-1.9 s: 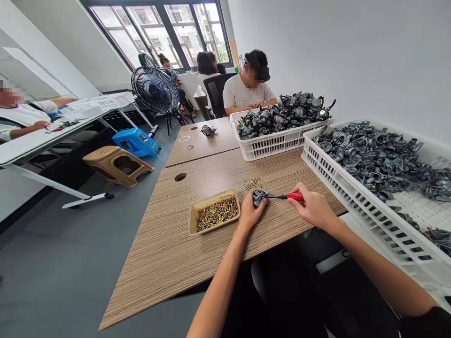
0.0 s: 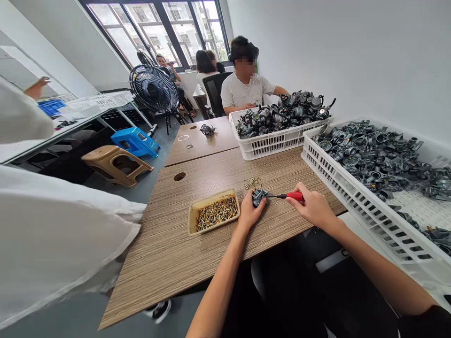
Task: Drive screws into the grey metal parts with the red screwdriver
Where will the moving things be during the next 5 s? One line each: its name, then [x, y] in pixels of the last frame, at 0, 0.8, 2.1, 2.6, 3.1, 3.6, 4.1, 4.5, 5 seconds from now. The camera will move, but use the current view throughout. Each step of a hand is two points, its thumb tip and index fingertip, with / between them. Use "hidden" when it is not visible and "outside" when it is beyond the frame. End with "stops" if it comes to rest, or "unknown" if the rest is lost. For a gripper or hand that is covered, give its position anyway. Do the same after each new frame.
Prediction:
right hand: [288, 198]/[295, 197] [289, 197]/[295, 197] [290, 194]/[297, 195] [291, 193]/[298, 195] [293, 192]/[300, 193] [293, 193]/[300, 194] [294, 189]/[305, 195] [294, 188]/[305, 196] [293, 192]/[302, 195]

